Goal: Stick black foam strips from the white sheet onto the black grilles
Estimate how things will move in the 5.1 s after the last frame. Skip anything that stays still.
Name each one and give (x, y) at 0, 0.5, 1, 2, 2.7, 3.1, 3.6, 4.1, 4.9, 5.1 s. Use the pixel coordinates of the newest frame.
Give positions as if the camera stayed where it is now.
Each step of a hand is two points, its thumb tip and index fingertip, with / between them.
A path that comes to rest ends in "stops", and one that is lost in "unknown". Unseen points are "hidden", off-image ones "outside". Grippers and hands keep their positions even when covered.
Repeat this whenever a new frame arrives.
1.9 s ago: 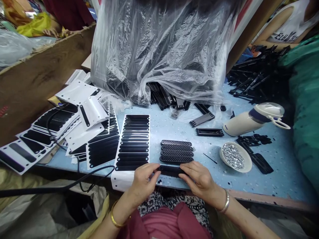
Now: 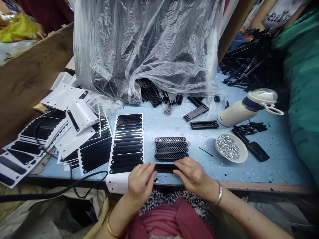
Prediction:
black foam strip: (165, 167) (167, 169) (167, 168) (167, 168) (169, 167) (170, 168) (170, 166) (171, 167) (174, 169) (176, 169)
left hand: (153, 171)/(158, 164) (155, 174)/(163, 166) (155, 174)/(160, 165) (154, 173)/(160, 166) (155, 173)/(161, 166) (154, 174)/(160, 166) (154, 173)/(160, 166) (154, 173)/(161, 166) (163, 170)/(165, 163) (166, 171)/(166, 165)
right hand: (177, 169)/(171, 165) (177, 170)/(172, 165) (177, 170)/(173, 163) (180, 170)/(174, 163) (181, 171)/(179, 169) (182, 169)/(179, 168) (181, 168)/(180, 165) (186, 169)/(182, 164) (186, 172)/(186, 166) (181, 177)/(184, 164)

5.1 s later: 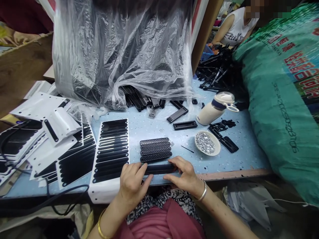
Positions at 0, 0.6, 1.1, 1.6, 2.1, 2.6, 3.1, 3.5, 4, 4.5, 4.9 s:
black foam strip: (159, 169) (157, 170) (157, 170) (149, 172) (157, 172) stops
black foam strip: (108, 179) (108, 179) (108, 179) (108, 179) (108, 179) (108, 179) (107, 185) (152, 150) (155, 173) (167, 158) (167, 166)
white sheet of foam strips: (111, 157) (111, 157) (111, 157) (111, 157) (112, 165) (118, 181) (115, 181) (114, 174) (112, 166) stops
left hand: (150, 171)/(149, 165) (153, 169)/(154, 168) (152, 172)/(152, 165) (143, 174)/(148, 168) (80, 196)/(77, 204) (90, 209)/(96, 202) (90, 207)/(95, 199) (92, 203)/(85, 199) (150, 177)/(149, 178) (139, 162)/(137, 159) (148, 174)/(147, 169)
right hand: (164, 175)/(167, 163) (161, 166)/(167, 169) (164, 160)/(164, 166) (153, 164)/(159, 173) (115, 196)/(102, 197) (104, 203)/(102, 196) (102, 189)/(99, 193) (145, 153)/(146, 147) (160, 177)/(154, 172) (177, 160)/(173, 159) (174, 167)/(171, 165)

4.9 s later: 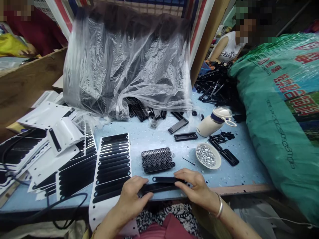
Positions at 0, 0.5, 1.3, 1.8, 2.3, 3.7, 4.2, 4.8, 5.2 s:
black foam strip: (168, 179) (159, 173) (156, 174) (155, 172) (156, 174) (156, 173) (159, 173) (164, 171) (164, 172)
thin black pick tool: (188, 161) (188, 161) (188, 161) (188, 161) (188, 161) (188, 161) (188, 161) (188, 161) (184, 167)
black perforated grille: (159, 167) (159, 176) (157, 176) (156, 176) (156, 175) (156, 175) (159, 173) (164, 171) (163, 173)
left hand: (150, 188)/(149, 183) (143, 176)/(144, 173) (144, 176)/(146, 172) (143, 175)/(146, 171) (143, 176)/(149, 173) (144, 177)/(149, 174) (143, 175)/(144, 171) (168, 174)/(171, 172) (167, 173)/(171, 174)
right hand: (176, 181)/(173, 179) (172, 172)/(169, 171) (165, 171)/(163, 171) (165, 171)/(163, 171) (164, 173)/(162, 171) (167, 174)/(163, 168) (179, 167)/(175, 167) (186, 168)/(182, 165) (191, 167)/(190, 175)

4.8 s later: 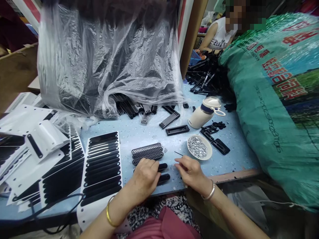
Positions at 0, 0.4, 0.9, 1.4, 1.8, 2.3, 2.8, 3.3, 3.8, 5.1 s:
thin black pick tool: (178, 153) (176, 161) (175, 168) (172, 166) (169, 167) (170, 166) (167, 167) (165, 167) (166, 167) hidden
right hand: (177, 163)/(173, 160) (183, 161)/(182, 169) (175, 167)/(171, 169) (172, 165)/(169, 168) (172, 168)/(168, 173) (173, 166)/(171, 170) (171, 169)/(166, 174) (170, 167)/(166, 174) (169, 167)/(167, 173) (164, 167)/(164, 170)

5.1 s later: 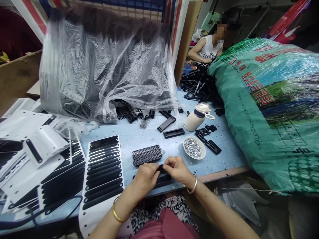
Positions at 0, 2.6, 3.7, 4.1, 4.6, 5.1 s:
black foam strip: (156, 170) (155, 174) (149, 177) (152, 176) stops
black foam strip: (104, 191) (104, 191) (104, 191) (104, 191) (104, 206) (99, 204)
white sheet of foam strips: (104, 181) (104, 181) (109, 188) (112, 199) stops
black perforated grille: (156, 171) (155, 175) (150, 178) (152, 176) stops
left hand: (158, 171)/(161, 169) (145, 177)/(149, 176) (86, 225)/(91, 217) (80, 231)/(88, 220) (82, 233)/(89, 225) (81, 231)/(90, 220)
right hand: (163, 167)/(164, 170) (159, 164)/(164, 172) (148, 175)/(146, 174) (91, 220)/(91, 216) (93, 220)/(93, 215) (92, 208)/(96, 217)

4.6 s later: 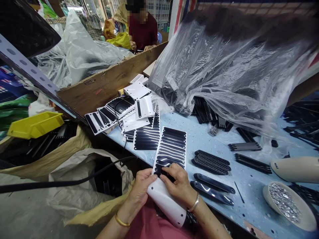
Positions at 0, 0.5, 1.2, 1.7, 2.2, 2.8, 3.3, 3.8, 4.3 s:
black foam strip: (166, 171) (167, 166) (237, 176) (220, 174) (234, 173) (216, 169) (213, 168) (210, 167) (210, 166)
white sheet of foam strips: (169, 171) (169, 171) (169, 160) stops
left hand: (160, 176)/(160, 175) (162, 174)/(163, 173) (193, 174)/(190, 172) (226, 170)/(215, 173) (204, 160)/(200, 155) (199, 163)/(203, 160) stops
right hand: (163, 174)/(161, 170) (167, 166)/(166, 174) (232, 173)/(227, 169) (231, 180)/(224, 172) (247, 181)/(240, 175) (236, 178)/(229, 173) (231, 174)/(224, 171) (223, 172)/(219, 169) (222, 170)/(218, 168)

